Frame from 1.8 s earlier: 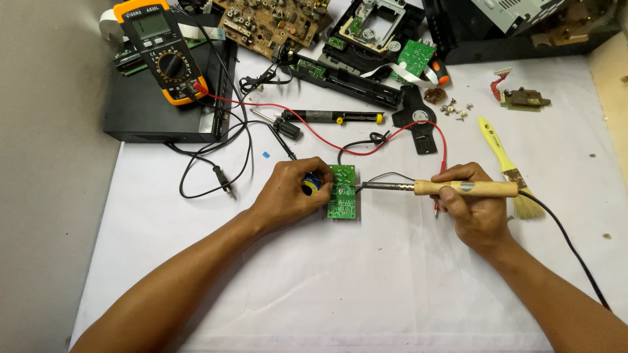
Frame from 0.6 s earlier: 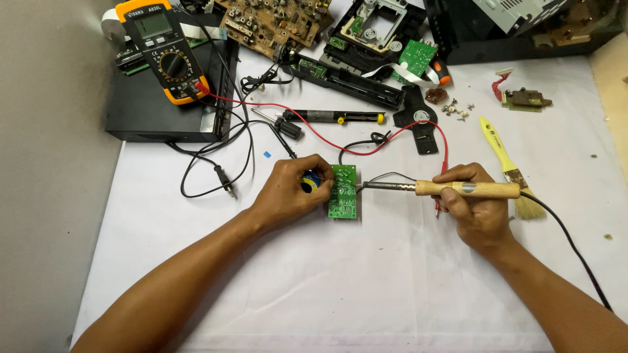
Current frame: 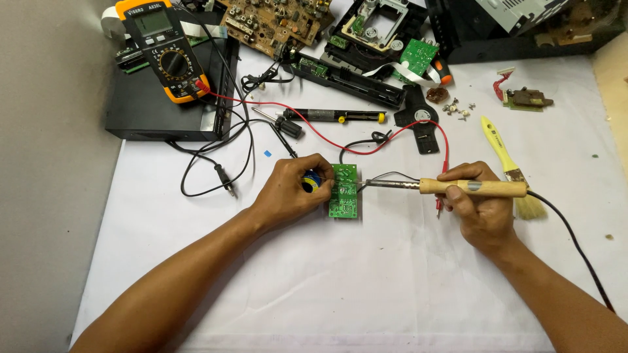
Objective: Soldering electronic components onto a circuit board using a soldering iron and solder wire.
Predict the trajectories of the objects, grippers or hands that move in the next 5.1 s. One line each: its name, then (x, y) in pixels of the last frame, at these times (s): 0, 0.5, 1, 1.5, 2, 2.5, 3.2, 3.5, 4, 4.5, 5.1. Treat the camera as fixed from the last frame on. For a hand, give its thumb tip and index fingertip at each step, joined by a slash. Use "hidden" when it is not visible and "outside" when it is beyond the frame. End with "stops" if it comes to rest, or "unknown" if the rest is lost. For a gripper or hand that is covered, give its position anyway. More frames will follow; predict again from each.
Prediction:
blue and yellow solder wire spool: (311, 181) (313, 183) (313, 183) (313, 184) (312, 184) (314, 186) (319, 191) (319, 191) (320, 191) (321, 191) (315, 185)

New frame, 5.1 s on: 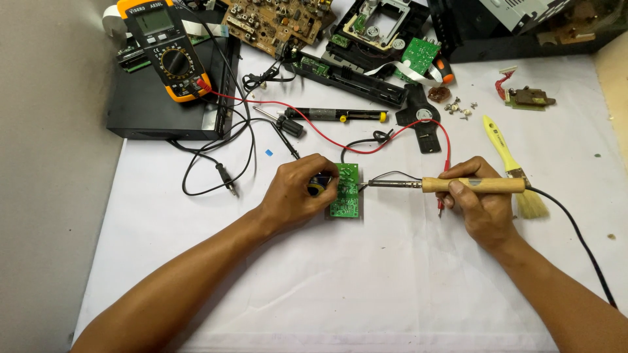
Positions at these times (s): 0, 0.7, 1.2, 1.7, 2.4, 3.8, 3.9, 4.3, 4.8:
wooden-handled soldering iron: (444, 185) (452, 179) (445, 184) (444, 184) (471, 166) (462, 167) (460, 168) (451, 176) (445, 179)
blue and yellow solder wire spool: (317, 184) (314, 183) (313, 183) (314, 184) (315, 208) (309, 179) (310, 180) (313, 182) (315, 182)
left hand: (334, 179)/(335, 177) (333, 179)/(335, 176) (333, 180)/(333, 176) (334, 180)/(335, 177) (334, 219)/(339, 218) (329, 181)/(325, 181) (326, 180)/(326, 181) (333, 182)/(333, 178) (334, 179)/(336, 174)
right hand: (452, 182)/(447, 180) (465, 174)/(458, 176) (454, 179)/(448, 179) (453, 179)/(449, 180) (491, 161)/(480, 162) (481, 158)/(471, 164) (480, 159)/(469, 164) (467, 171)/(460, 170) (457, 175)/(454, 176)

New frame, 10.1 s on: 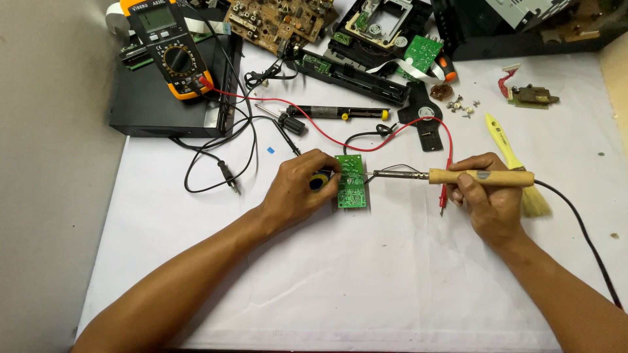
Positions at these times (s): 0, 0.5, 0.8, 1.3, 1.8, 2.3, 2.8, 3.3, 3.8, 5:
wooden-handled soldering iron: (449, 176) (441, 182) (441, 182) (441, 182) (440, 183) (441, 182) (441, 183) (450, 178) (452, 177) (488, 157)
blue and yellow solder wire spool: (319, 179) (320, 181) (320, 181) (320, 181) (321, 181) (321, 181) (320, 180) (318, 178) (313, 173) (300, 163)
left hand: (336, 175)/(338, 171) (335, 178)/(339, 173) (337, 177)/(339, 173) (338, 177)/(340, 173) (338, 177)/(340, 172) (338, 177)/(341, 173) (338, 175)/(339, 171) (337, 173)/(334, 169) (326, 166)/(326, 170) (318, 155)/(318, 157)
right hand: (462, 174)/(457, 171) (453, 180)/(450, 177) (452, 181)/(448, 175) (453, 181)/(448, 176) (453, 182)/(448, 177) (452, 182)/(449, 177) (452, 183)/(449, 177) (463, 177)/(459, 173) (466, 174)/(461, 171) (511, 152)/(505, 154)

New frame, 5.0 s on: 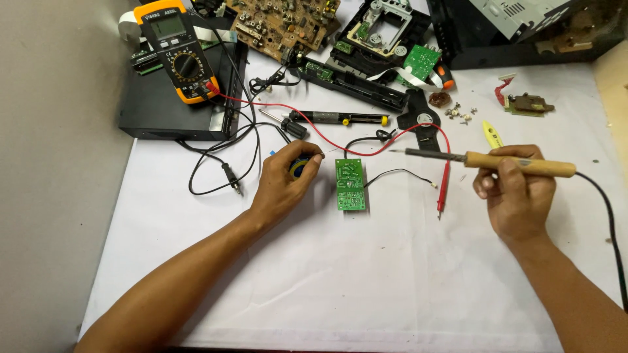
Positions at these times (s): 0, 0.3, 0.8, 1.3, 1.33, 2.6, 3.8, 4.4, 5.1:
wooden-handled soldering iron: (484, 162) (557, 131) (520, 129) (511, 125) (511, 125) (459, 171) (443, 181) (432, 188) (424, 189)
blue and yellow solder wire spool: (301, 166) (310, 173) (313, 176) (312, 175) (312, 175) (315, 180) (302, 179) (306, 186) (306, 187)
left hand: (319, 158)/(319, 160) (329, 172)/(329, 174) (332, 171)/(333, 174) (331, 170)/(335, 169) (331, 170)/(336, 168) (334, 179)/(333, 173) (320, 176)/(318, 172) (320, 186)/(322, 182) (319, 190)/(321, 186)
right hand: (506, 157)/(500, 159) (584, 124)/(581, 138) (528, 129)/(534, 128) (516, 126)/(524, 123) (515, 126)/(524, 124) (475, 163)/(470, 167) (457, 174)/(456, 178) (441, 184)/(445, 182) (430, 188)/(436, 184)

